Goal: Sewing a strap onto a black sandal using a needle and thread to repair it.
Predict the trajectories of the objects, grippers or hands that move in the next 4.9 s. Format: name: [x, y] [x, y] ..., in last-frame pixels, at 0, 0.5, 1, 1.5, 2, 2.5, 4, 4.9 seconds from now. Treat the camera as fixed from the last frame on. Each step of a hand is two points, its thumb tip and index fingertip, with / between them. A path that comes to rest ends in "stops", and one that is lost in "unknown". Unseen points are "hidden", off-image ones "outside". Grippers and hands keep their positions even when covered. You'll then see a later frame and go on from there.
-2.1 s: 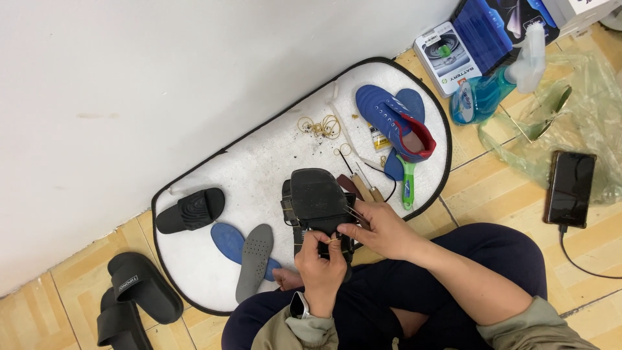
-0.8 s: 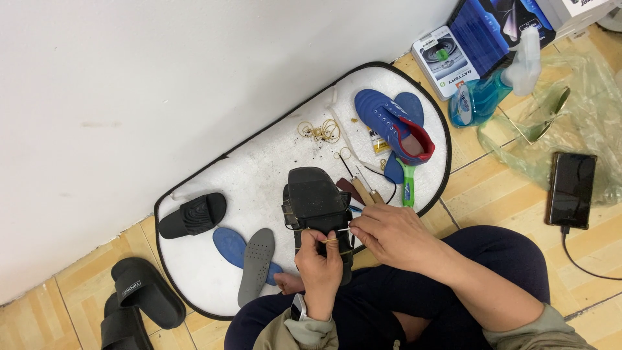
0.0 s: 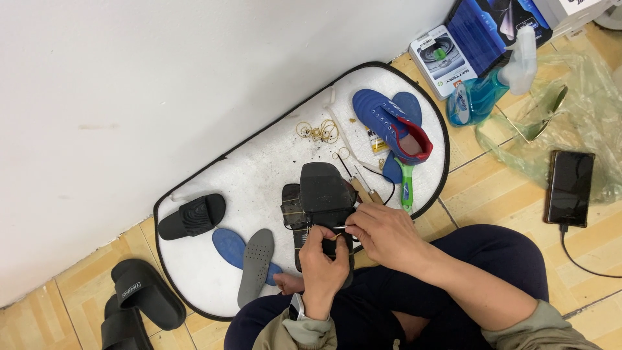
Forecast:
black square-toe sandal: [328, 215] [332, 217] [333, 218] [329, 218] [338, 220] [332, 219] [346, 224] [334, 222]
slim metal needle tool: [343, 227] [345, 229] [342, 230] [361, 217] [347, 243] [351, 222] [370, 224] [374, 184]
thin black strap cord: hidden hidden hidden [361, 233] [360, 236] [359, 239] [364, 241] [385, 168]
left hand: [341, 241]/[334, 238] [345, 240]/[336, 243] [348, 239]/[343, 231] [342, 242]/[342, 237] [349, 247]/[348, 238] [344, 243]/[343, 239] [350, 254]/[351, 250] [343, 249]/[342, 242]
right hand: [353, 227]/[354, 226] [355, 226]/[356, 225] [356, 228]/[350, 224] [366, 225]/[358, 210] [350, 220]/[345, 219] [349, 229]/[341, 215] [367, 197]/[368, 192] [388, 204]/[367, 189]

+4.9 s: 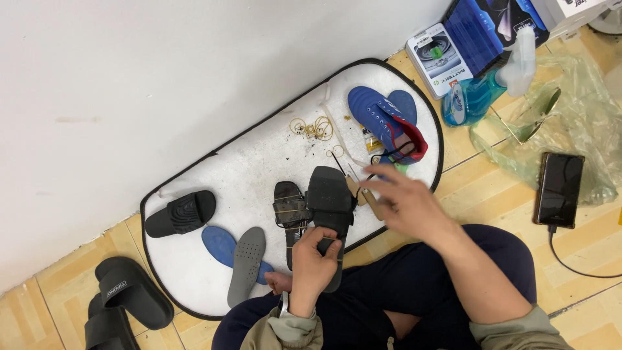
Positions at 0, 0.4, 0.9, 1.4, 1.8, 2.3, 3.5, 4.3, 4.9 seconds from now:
black square-toe sandal: [328, 219] [321, 215] [316, 214] [308, 213] [308, 212] [313, 212] [308, 213] [318, 213] [320, 214]
slim metal needle tool: [369, 180] [340, 235] [332, 237] [344, 260] [347, 224] [354, 220] [343, 207] [337, 243] [342, 248]
thin black strap cord: [381, 163] [377, 178] [377, 178] [377, 178] [379, 183] stops
left hand: [337, 246]/[336, 239] [333, 242]/[332, 233] [324, 244]/[325, 228] [325, 241]/[319, 229] [326, 241]/[321, 231] [330, 245]/[321, 231] [326, 243]/[306, 227] [332, 243]/[328, 229] [334, 245]/[330, 240]
right hand: [383, 200]/[362, 185] [349, 237]/[341, 228] [339, 237]/[336, 230] [349, 261]/[332, 255] [331, 231]/[338, 231] [338, 222]/[343, 227] [349, 225]/[338, 215] [342, 231]/[336, 223] [344, 238]/[335, 230]

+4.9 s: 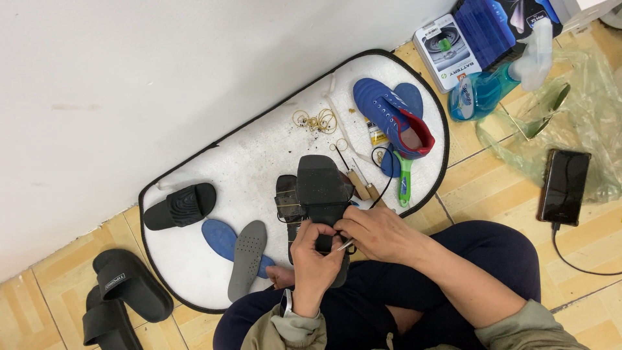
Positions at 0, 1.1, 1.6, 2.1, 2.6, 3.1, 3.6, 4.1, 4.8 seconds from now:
slim metal needle tool: [346, 244] [356, 240] [351, 226] [349, 226] [347, 225] [344, 227] [351, 206] [358, 207] [348, 212]
thin black strap cord: [388, 177] [388, 177] [388, 177] [388, 177] [388, 177] [388, 177] [378, 176] [376, 181] [371, 181]
right hand: [348, 234]/[340, 225] [352, 239]/[349, 232] [362, 229]/[360, 226] [358, 229]/[356, 231] [353, 230]/[354, 228] [353, 226]/[356, 227] [368, 204]/[362, 200] [369, 210]/[370, 205] [362, 217]/[361, 210]

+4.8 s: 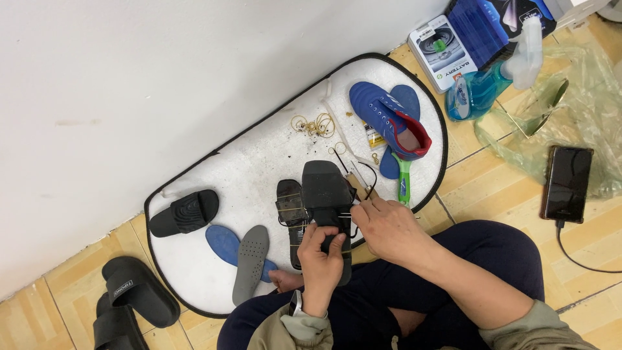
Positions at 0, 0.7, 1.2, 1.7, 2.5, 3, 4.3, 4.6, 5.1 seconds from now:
slim metal needle tool: [347, 215] [375, 188] [398, 178] [346, 229] [346, 232] stops
thin black strap cord: [369, 183] [362, 202] [356, 204] [362, 189] [366, 174] stops
left hand: [342, 239]/[338, 233] [347, 241]/[344, 236] [343, 238]/[341, 233] [344, 242]/[343, 236] [337, 239]/[338, 233] [334, 240]/[335, 230] [333, 241]/[323, 234] [335, 240]/[327, 228] [333, 235]/[328, 230]
right hand: [361, 220]/[360, 212] [385, 182]/[384, 180] [395, 184]/[398, 175] [359, 225]/[352, 223] [352, 235]/[346, 223] [347, 237]/[344, 231] [349, 232]/[340, 228] [350, 226]/[342, 224] [353, 229]/[344, 230]

